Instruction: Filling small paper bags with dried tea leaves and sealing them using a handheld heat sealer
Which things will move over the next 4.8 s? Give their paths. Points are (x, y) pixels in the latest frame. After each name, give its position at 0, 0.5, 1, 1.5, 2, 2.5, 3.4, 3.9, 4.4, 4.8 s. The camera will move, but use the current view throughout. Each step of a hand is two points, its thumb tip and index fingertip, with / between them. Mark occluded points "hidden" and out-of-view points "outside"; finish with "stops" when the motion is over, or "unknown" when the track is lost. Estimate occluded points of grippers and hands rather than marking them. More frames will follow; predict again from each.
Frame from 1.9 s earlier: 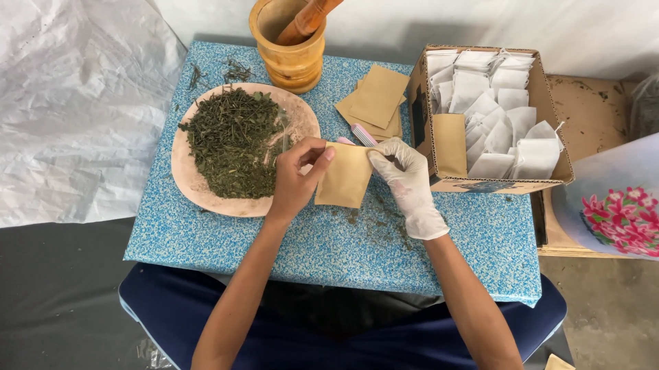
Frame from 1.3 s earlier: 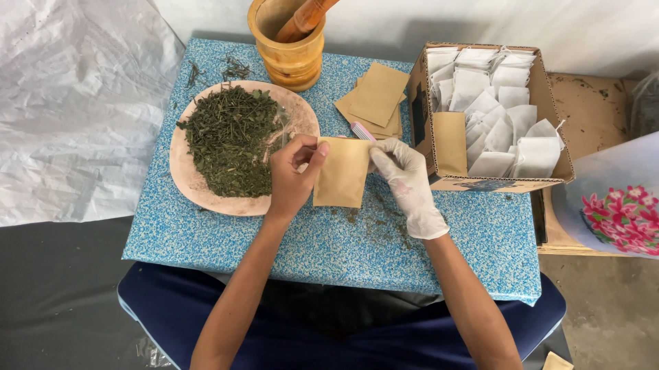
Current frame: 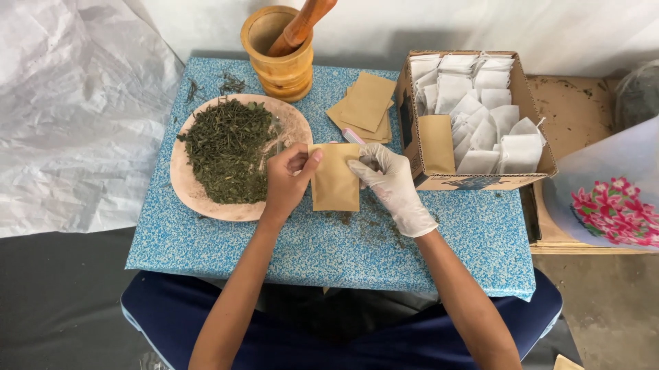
brown paper pouch: (335, 177) (365, 158) (442, 131) (457, 122) (448, 136) (444, 142) (440, 146) stops
white tea bag: hidden hidden hidden hidden hidden hidden hidden (457, 84) (468, 77) (502, 46)
left hand: (318, 154)/(319, 160) (332, 157)/(335, 158) (417, 134)/(412, 106) (440, 135)/(443, 120) (440, 137)/(438, 121) (451, 146)/(434, 142) (448, 103)/(453, 91) (452, 102)/(451, 102) (459, 99)/(457, 94) (483, 59)/(477, 29)
right hand: (348, 163)/(352, 160) (372, 140)/(381, 139) (451, 110)/(460, 111) (471, 107)/(477, 102) (450, 124)/(459, 116) (441, 124)/(447, 114) (489, 82)/(480, 74) (463, 92)/(462, 89) (475, 77)/(475, 73) (533, 56)/(523, 47)

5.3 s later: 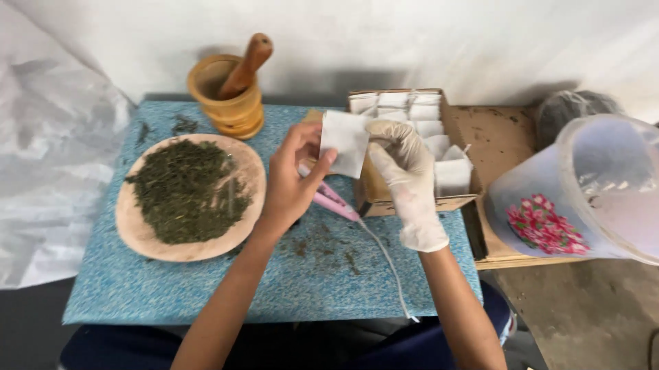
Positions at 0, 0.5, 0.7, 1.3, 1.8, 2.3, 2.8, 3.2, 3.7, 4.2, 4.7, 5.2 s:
white tea bag: (345, 144) (301, 188) (296, 189) (288, 196) (282, 188) (276, 186) (274, 183) (272, 182) (282, 184) (265, 186) (270, 191) (272, 189)
pink handheld heat sealer: (329, 199) (329, 199) (329, 199) (329, 199) (306, 182) (314, 176) (315, 178) (310, 171) (311, 170) (298, 183) stops
left hand: (337, 153)/(325, 126) (310, 192)/(300, 180) (300, 188)/(294, 183) (287, 181)/(285, 190) (268, 179)/(277, 182) (266, 176)/(272, 179) (265, 175)/(272, 183) (262, 173)/(269, 181) (277, 176)/(278, 173) (274, 178)/(271, 177) (278, 181)/(275, 183) (271, 179)/(278, 178)
right hand: (370, 144)/(374, 126) (303, 178)/(307, 168) (300, 179)/(306, 175) (305, 182)/(302, 184) (315, 174)/(309, 161) (316, 183)/(325, 158) (309, 196)/(324, 167) (303, 186)/(320, 157) (306, 179)/(313, 164) (285, 195)/(296, 171) (287, 199)/(297, 176) (287, 198)/(299, 176)

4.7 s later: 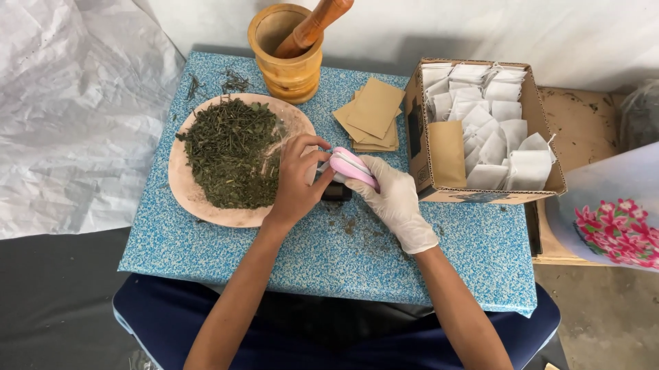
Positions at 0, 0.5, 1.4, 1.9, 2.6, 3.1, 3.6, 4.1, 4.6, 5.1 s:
right hand: (344, 181)/(355, 158) (345, 180)/(358, 159) (338, 190)/(350, 161) (343, 189)/(357, 163) (343, 187)/(357, 166) (345, 186)/(354, 171) stops

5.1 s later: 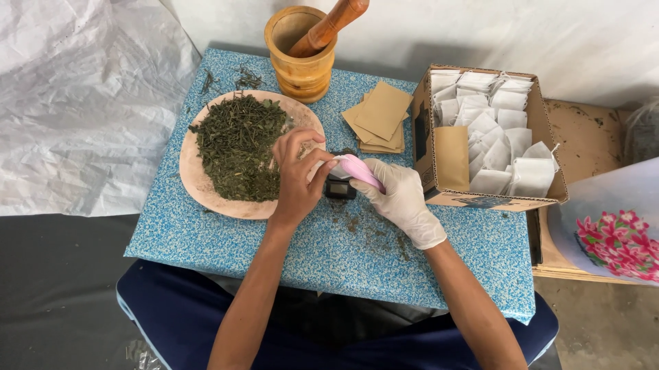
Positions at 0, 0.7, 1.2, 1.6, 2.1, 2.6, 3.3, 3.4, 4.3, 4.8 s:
white tea bag: (338, 168) (333, 165) (332, 164) (331, 163) (329, 162) (329, 163) (330, 162) (330, 163) (316, 148) (334, 164)
pink handheld heat sealer: (359, 172) (361, 173) (362, 173) (362, 173) (362, 173) (362, 172) (364, 171) (364, 171) (377, 166) (372, 168)
left hand: (338, 158)/(333, 165) (330, 155)/(327, 162) (326, 153)/(322, 161) (325, 153)/(320, 161) (323, 152)/(318, 160) (321, 151)/(315, 160) (321, 152)/(316, 161) (321, 152)/(317, 161) (302, 146)/(300, 157) (323, 152)/(326, 159)
right hand: (353, 181)/(360, 171) (352, 183)/(359, 171) (352, 183)/(360, 170) (353, 183)/(361, 171) (353, 183)/(361, 172) (353, 184)/(361, 171) (355, 183)/(365, 171) (355, 183)/(364, 172) (367, 178)/(376, 166) (355, 183)/(370, 153)

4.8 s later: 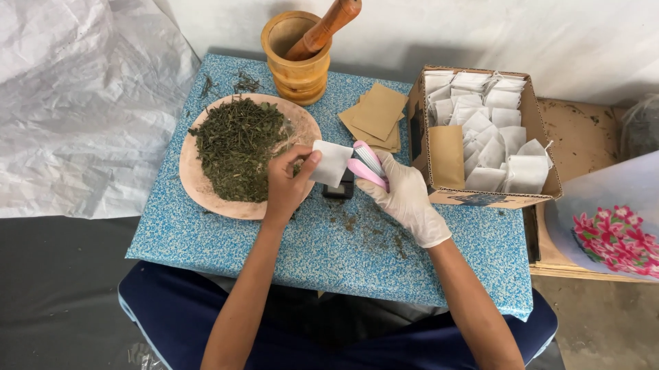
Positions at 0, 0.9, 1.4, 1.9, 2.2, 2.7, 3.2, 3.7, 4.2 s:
white tea bag: (331, 163) (338, 171) (338, 167) (339, 166) (342, 164) (339, 180) (338, 180) (332, 176) (337, 180)
left hand: (319, 152)/(323, 159) (332, 160)/(329, 162) (324, 155)/(320, 163) (339, 163)/(342, 153) (331, 159)/(332, 158) (340, 164)/(341, 163) (340, 165)/(341, 162) (342, 168)/(344, 166) (340, 166)/(338, 171)
right hand: (351, 182)/(366, 152) (352, 182)/(360, 164) (354, 181)/(363, 162) (351, 183)/(360, 163) (354, 180)/(363, 159) (348, 186)/(359, 164) (350, 188)/(358, 169) stops

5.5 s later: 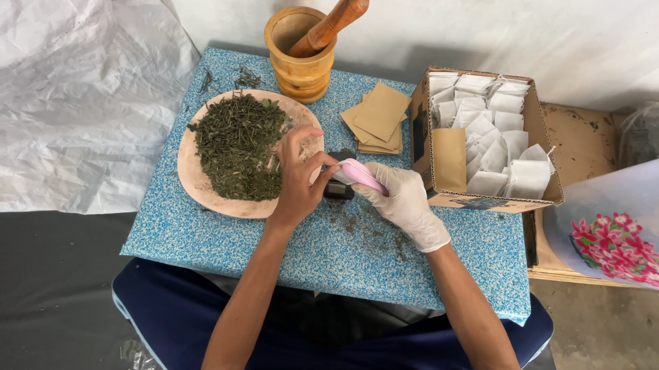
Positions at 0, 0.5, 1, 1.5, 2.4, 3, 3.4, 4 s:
white tea bag: (343, 173) (342, 172) (340, 171) (338, 170) (336, 168) (334, 166) stops
left hand: (340, 163)/(334, 169) (338, 162)/(331, 168) (337, 161)/(329, 166) (334, 160)/(327, 165) (331, 158)/(323, 164) (327, 156)/(320, 163) stops

